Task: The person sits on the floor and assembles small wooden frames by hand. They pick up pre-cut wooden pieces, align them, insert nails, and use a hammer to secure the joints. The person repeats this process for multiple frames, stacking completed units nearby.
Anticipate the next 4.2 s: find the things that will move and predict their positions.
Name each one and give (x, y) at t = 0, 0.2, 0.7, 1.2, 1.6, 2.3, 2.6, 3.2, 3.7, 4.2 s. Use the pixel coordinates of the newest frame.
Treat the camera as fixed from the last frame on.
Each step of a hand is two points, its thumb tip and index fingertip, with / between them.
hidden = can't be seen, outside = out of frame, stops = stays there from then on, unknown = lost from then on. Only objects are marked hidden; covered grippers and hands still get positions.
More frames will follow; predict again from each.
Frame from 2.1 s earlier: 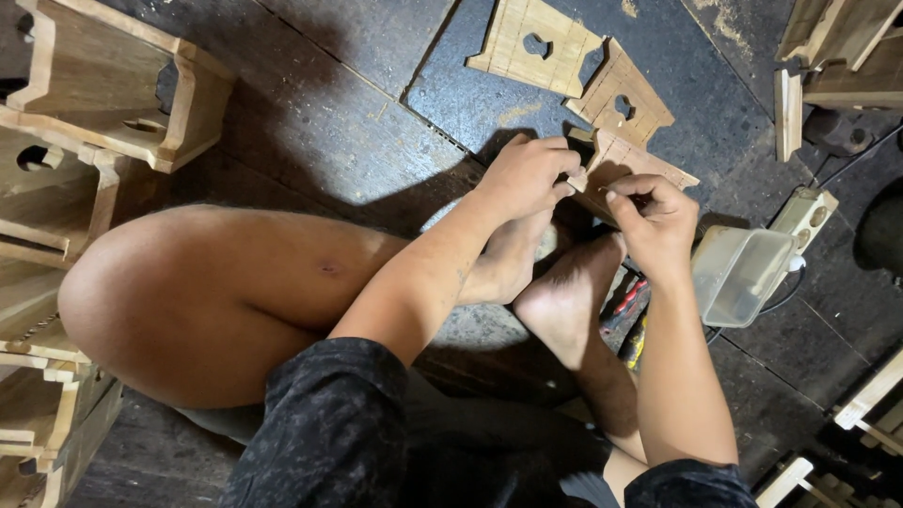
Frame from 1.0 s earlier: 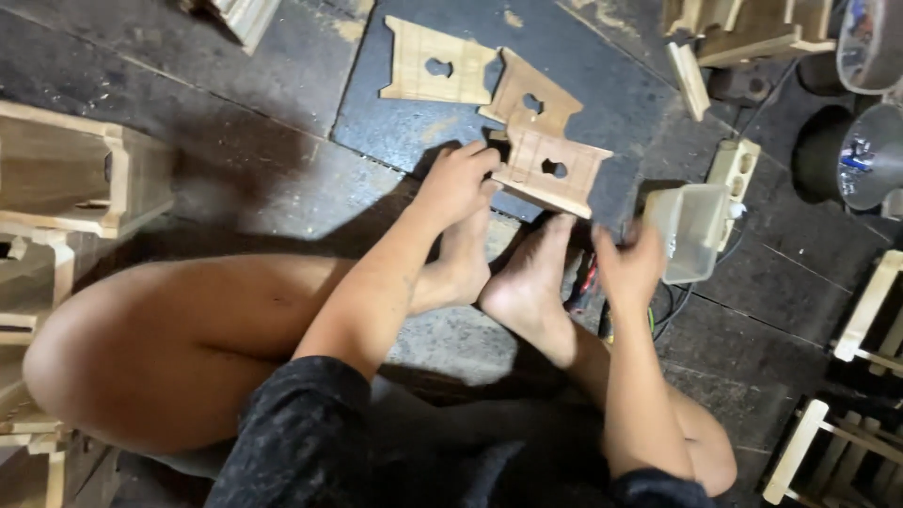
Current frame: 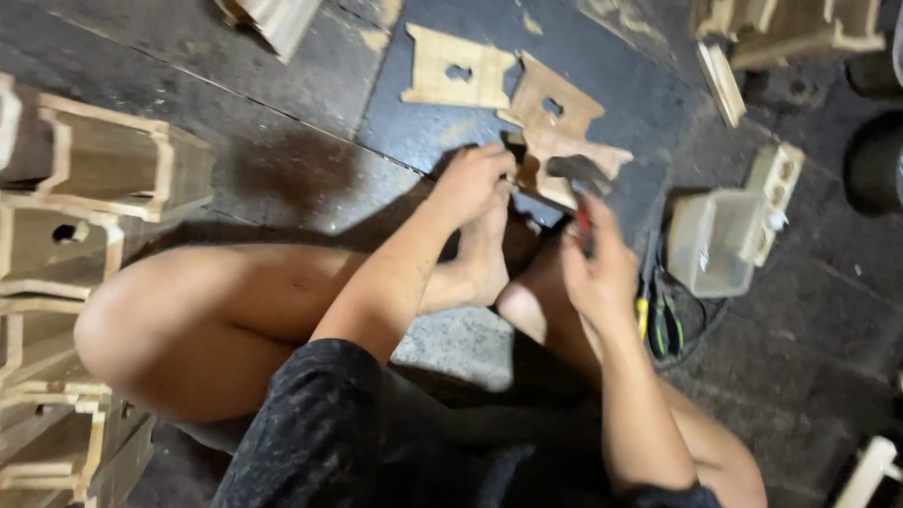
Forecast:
claw hammer with red and black handle: (583, 205) (614, 246) (590, 243) (579, 222) (562, 224) (636, 286) (624, 297) stops
left hand: (510, 181)/(516, 177) (507, 181)/(509, 178) (511, 172)/(510, 175) (506, 176)/(514, 170) (509, 173)/(509, 176) (547, 180)/(530, 128) (548, 182)/(533, 141) (552, 187)/(544, 126) (561, 214)/(593, 140) (562, 214)/(586, 139)
right hand: (572, 233)/(587, 208) (581, 244)/(616, 208) (562, 256)/(589, 223) (559, 252)/(577, 224) (556, 249)/(564, 234) (622, 292)/(634, 270) (705, 256)/(712, 248) (694, 250)/(697, 241) (719, 258)/(720, 245) (625, 214)/(612, 202)

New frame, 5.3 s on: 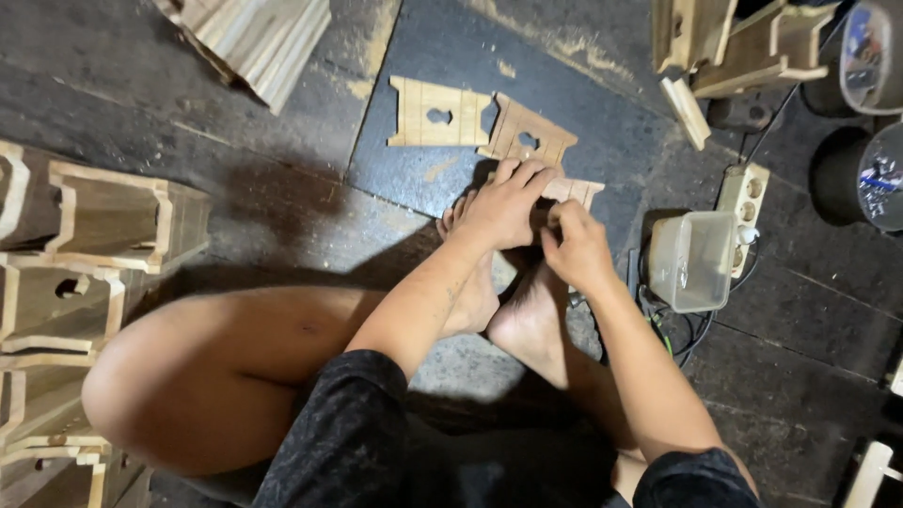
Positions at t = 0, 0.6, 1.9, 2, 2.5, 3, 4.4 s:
claw hammer with red and black handle: hidden (602, 301) (599, 273) (585, 271) (597, 279) (588, 271) (589, 259)
left hand: (525, 227)/(553, 169) (544, 229)/(543, 229) (537, 234)/(547, 178) (546, 239)/(549, 171) (547, 242)/(547, 171) (532, 225)/(546, 168) (525, 215)/(544, 154)
right hand: (543, 225)/(551, 213) (595, 321)/(605, 302) (575, 292)/(606, 266) (568, 292)/(593, 272) (567, 296)/(583, 295) (561, 280)/(584, 266) (559, 281)/(586, 248)

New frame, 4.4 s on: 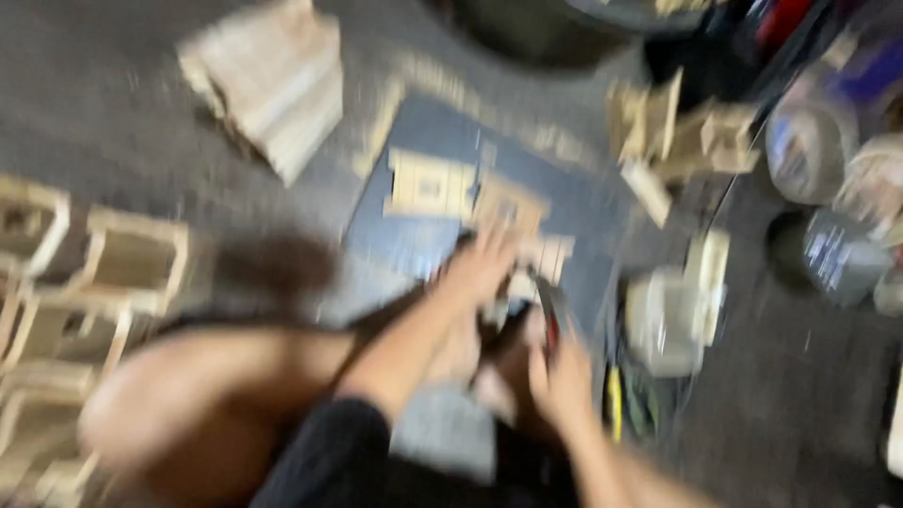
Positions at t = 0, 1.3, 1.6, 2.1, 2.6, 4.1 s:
claw hammer with red and black handle: (550, 317) (614, 397) stops
partly assembled wooden frame: (539, 265) (511, 275) (516, 291) (533, 282) (554, 285) (523, 300)
brown wooden panel with keyhole cutout: (508, 209) (508, 209) (508, 209) (508, 209) (508, 209) (555, 269)
left hand: (505, 288)/(520, 235) (520, 250)/(504, 224) (506, 293)/(501, 271) (526, 275)/(513, 258) (536, 299)/(525, 238) (520, 287)/(553, 247)
right hand: (539, 352)/(563, 320) (673, 332)/(674, 321) (649, 333)/(645, 328) (589, 336)/(624, 304) (554, 336)/(598, 282) (639, 340)/(642, 334)

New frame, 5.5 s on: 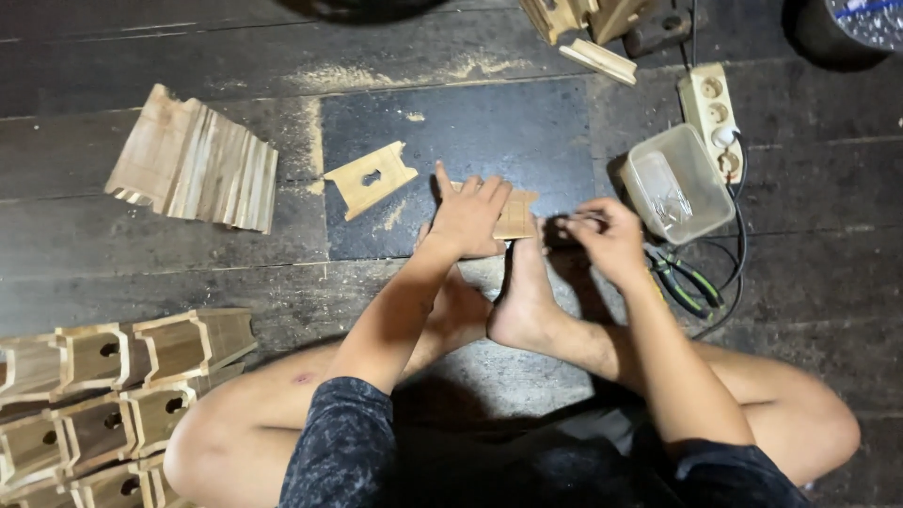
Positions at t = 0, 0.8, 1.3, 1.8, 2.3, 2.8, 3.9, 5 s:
claw hammer with red and black handle: (609, 282) (609, 282) (609, 282) (609, 282) (616, 272) (611, 264) (566, 262) (546, 267)
right hand: (571, 222)/(577, 205) (526, 227)/(526, 222) (523, 230)/(521, 226) (521, 235)/(514, 226) (620, 301)/(634, 278) (612, 284)/(623, 279) (557, 284)/(567, 256) (550, 282)/(558, 261)

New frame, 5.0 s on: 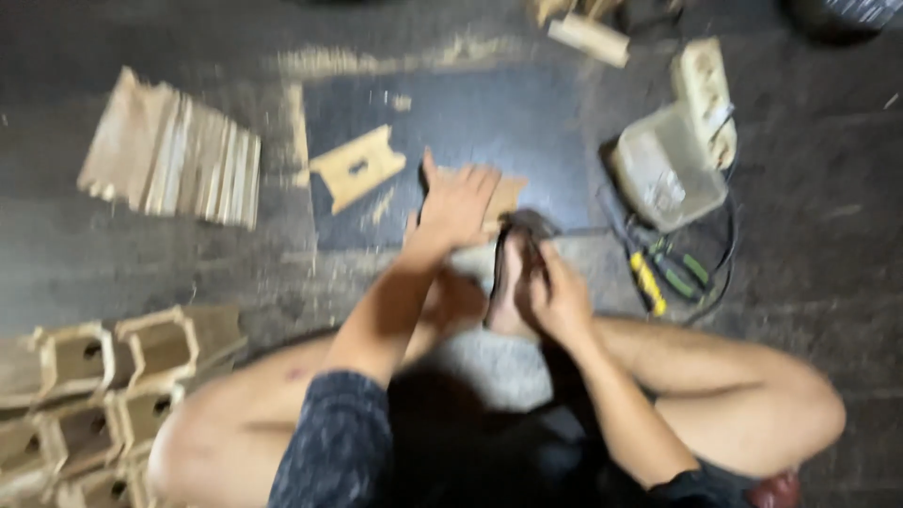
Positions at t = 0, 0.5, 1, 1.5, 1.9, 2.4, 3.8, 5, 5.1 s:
claw hammer with red and black handle: (536, 254) (534, 256) (536, 249) (531, 243) (525, 261) (594, 244) (584, 267) stops
brown wooden panel with keyhole cutout: (504, 198) (499, 202) (502, 197) (488, 195) (496, 206) (494, 196) (479, 184) (485, 192) (485, 190)
left hand: (497, 226)/(496, 169) (495, 232)/(493, 174) (498, 230)/(497, 175) (482, 200)/(487, 165) (487, 230)/(492, 172) (478, 224)/(499, 170) (436, 232)/(461, 182) (450, 227)/(456, 193) (451, 227)/(456, 190)
right hand: (541, 269)/(548, 248) (537, 271)/(539, 249) (536, 273)/(539, 250) (533, 262)/(533, 245) (534, 272)/(532, 249) (580, 274)/(590, 231) (664, 185)/(664, 178) (527, 232)/(531, 229) (527, 230)/(532, 227)

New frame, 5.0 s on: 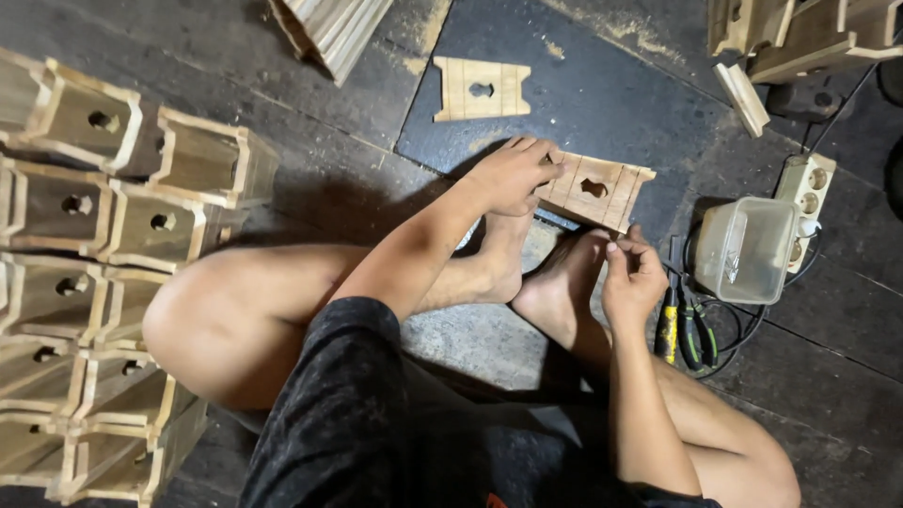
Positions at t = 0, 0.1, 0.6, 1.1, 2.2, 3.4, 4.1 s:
claw hammer with red and black handle: (633, 302) (633, 302) (633, 302) (633, 302) (633, 302) (633, 302) (676, 287)
partly assembled wooden frame: (586, 206) (587, 204) (588, 203) (584, 191) (575, 186) (579, 195) (588, 203)
brown wooden panel with keyhole cutout: (594, 188) (595, 186) (596, 188) (596, 176) (589, 170) (591, 179) (594, 188)
left hand: (539, 202)/(564, 173) (540, 202)/(565, 170) (541, 204)/(565, 172) (546, 202)/(560, 160) (536, 204)/(553, 165) (539, 206)/(551, 169) (531, 207)/(553, 158)
right hand: (615, 246)/(620, 246) (615, 245)/(620, 245) (602, 238)/(609, 240) (573, 197)/(579, 193) (577, 198)/(572, 178) (586, 214)/(610, 195) (657, 314)/(674, 303)

